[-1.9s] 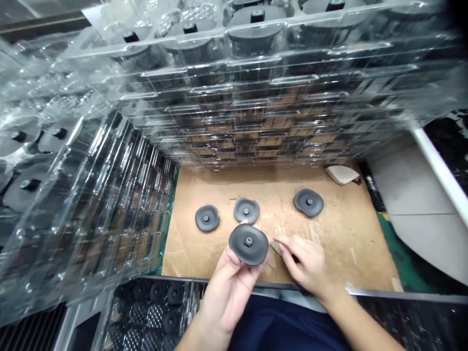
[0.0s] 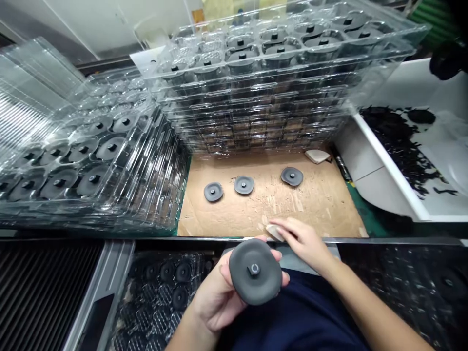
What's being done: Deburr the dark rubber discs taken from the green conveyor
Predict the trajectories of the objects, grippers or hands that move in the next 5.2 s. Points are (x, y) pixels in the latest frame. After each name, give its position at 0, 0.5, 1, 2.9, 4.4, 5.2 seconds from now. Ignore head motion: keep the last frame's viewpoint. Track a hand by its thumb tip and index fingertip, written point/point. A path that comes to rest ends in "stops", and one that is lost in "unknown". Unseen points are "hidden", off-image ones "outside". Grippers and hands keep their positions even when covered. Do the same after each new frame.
dark rubber disc: (254, 271) (270, 270) (267, 273) (266, 270) (257, 250) (252, 241)
small beige sanding pad: (275, 232) (271, 250) hidden hidden (277, 237) (277, 240)
left hand: (251, 274)/(264, 241) (282, 260)/(288, 256) (261, 263)/(276, 235) (266, 251)/(277, 238) (243, 254)/(264, 226) (231, 237)/(256, 224)
right hand: (281, 224)/(270, 220) (269, 260)/(254, 267) (281, 256)/(257, 269) (265, 236)/(242, 240) (274, 238)/(265, 235) (272, 238)/(262, 236)

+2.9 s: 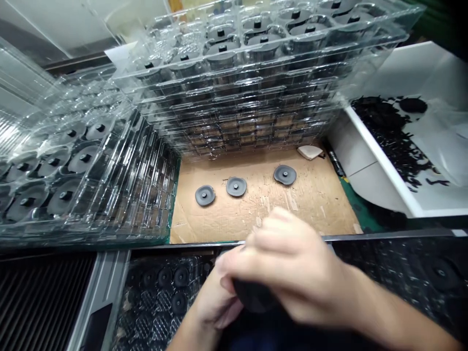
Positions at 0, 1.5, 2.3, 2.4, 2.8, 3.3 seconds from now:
dark rubber disc: (256, 291) (246, 270) (241, 257) (241, 253) (249, 245) (236, 249)
small beige sanding pad: hidden (271, 243) (271, 246) (271, 246) (264, 235) (242, 293)
left hand: (255, 270)/(268, 250) (228, 279)/(254, 239) (218, 256)/(246, 236) (219, 252)/(243, 232) (238, 249)/(248, 226) (244, 250)/(237, 220)
right hand: (250, 260)/(227, 261) (268, 245)/(259, 241) (266, 245)/(256, 242) (266, 246)/(255, 243) (272, 243)/(255, 225) (239, 275)/(224, 279)

